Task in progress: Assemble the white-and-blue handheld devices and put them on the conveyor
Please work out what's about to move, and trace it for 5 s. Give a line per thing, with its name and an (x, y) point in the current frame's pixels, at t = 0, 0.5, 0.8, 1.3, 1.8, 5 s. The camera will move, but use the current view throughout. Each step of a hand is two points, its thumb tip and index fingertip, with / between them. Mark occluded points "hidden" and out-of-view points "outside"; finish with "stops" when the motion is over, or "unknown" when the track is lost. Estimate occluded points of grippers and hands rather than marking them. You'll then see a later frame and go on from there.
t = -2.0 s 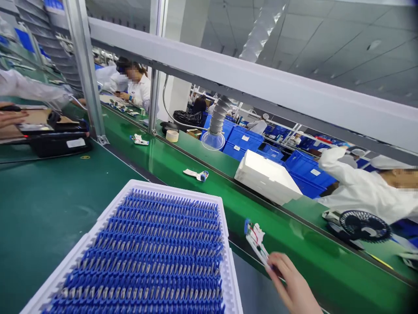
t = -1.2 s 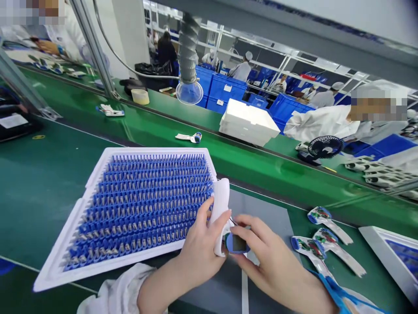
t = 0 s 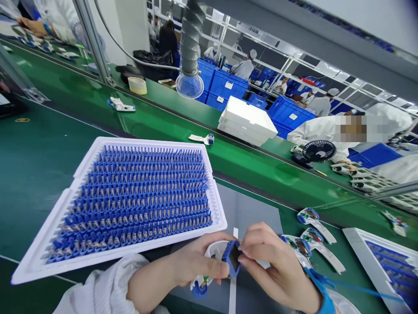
white-and-blue handheld device: (217, 262) (215, 255) (224, 268) (226, 261) (224, 258) (410, 295)
white-and-blue handheld device: (202, 139) (202, 139) (202, 139) (202, 139) (202, 139) (254, 175)
left hand: (230, 273)/(240, 250) (225, 257)/(237, 241) (233, 272)/(240, 252) (229, 253)/(241, 247) (238, 291)/(234, 238) unknown
right hand: (249, 255)/(244, 262) (250, 263)/(247, 270) (243, 251)/(244, 251) (249, 263)/(247, 267) (241, 267)/(231, 260) (274, 190)/(269, 183)

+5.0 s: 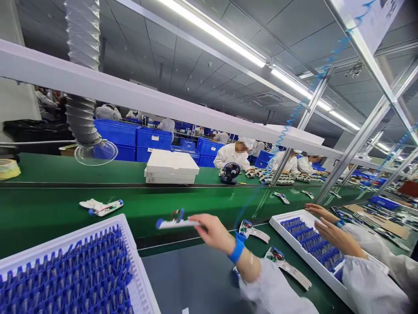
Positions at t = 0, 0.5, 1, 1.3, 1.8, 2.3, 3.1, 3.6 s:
white-and-blue handheld device: (176, 221) outside outside outside outside outside outside outside
right hand: (192, 228)/(188, 222) outside outside outside outside outside outside outside

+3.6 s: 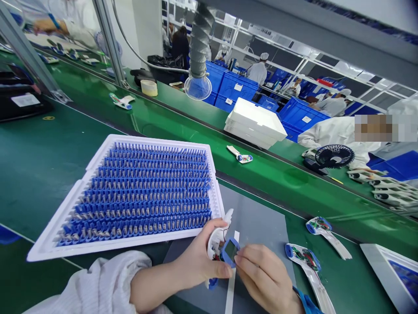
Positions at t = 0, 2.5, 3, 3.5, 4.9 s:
white-and-blue handheld device: (221, 248) (395, 306) (395, 306) (395, 306) hidden
white-and-blue handheld device: (240, 156) (283, 170) (284, 263) outside (219, 275)
right hand: (242, 266)/(233, 260) (272, 169)/(272, 167) (247, 296)/(240, 254) outside/(222, 296) (244, 263)/(246, 259)

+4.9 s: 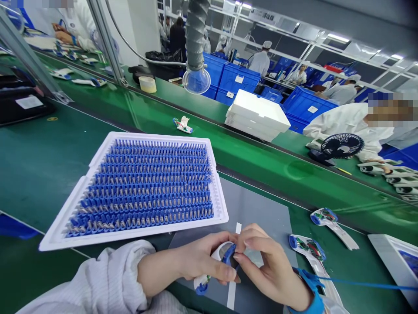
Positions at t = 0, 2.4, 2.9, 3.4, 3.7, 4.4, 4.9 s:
white-and-blue handheld device: (217, 262) hidden hidden (368, 274) stops
white-and-blue handheld device: (183, 126) (183, 126) (209, 118) (220, 226) (223, 222) (213, 257) (209, 252)

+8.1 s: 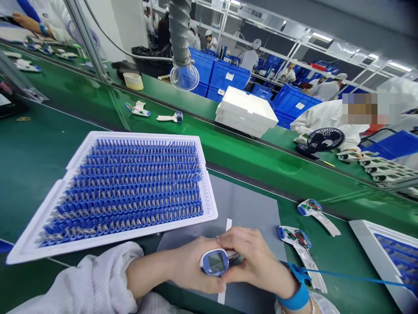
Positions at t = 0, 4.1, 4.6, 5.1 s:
white-and-blue handheld device: (170, 117) (203, 231) (207, 241) (193, 254)
left hand: (229, 292)/(237, 265) (203, 225)/(230, 226) (219, 277)/(228, 238) (211, 274)/(233, 251)
right hand: (227, 292)/(219, 247) (251, 254)/(243, 247) (230, 266)/(218, 248) (231, 264)/(221, 257)

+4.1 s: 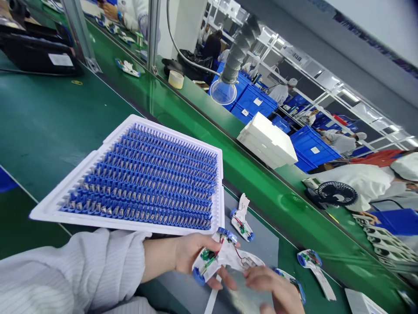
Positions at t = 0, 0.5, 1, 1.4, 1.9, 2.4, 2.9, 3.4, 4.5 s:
white-and-blue handheld device: (221, 256) (225, 273) (215, 287) (214, 287) (212, 293) (211, 293) (214, 288) (220, 280) (220, 282)
left hand: (221, 249)/(240, 257) (219, 310)/(234, 269) (228, 310)/(241, 287) (229, 304)/(241, 289) outside/(234, 301) (232, 310)/(233, 296) (229, 290)/(241, 284) outside/(234, 277) outside/(233, 265)
right hand: (269, 302)/(256, 288) (236, 303)/(225, 278) (242, 304)/(231, 291) (240, 303)/(234, 296) (243, 291)/(240, 290) (244, 288)/(239, 292) (248, 303)/outside (239, 300)/(232, 296) (236, 303)/(226, 293)

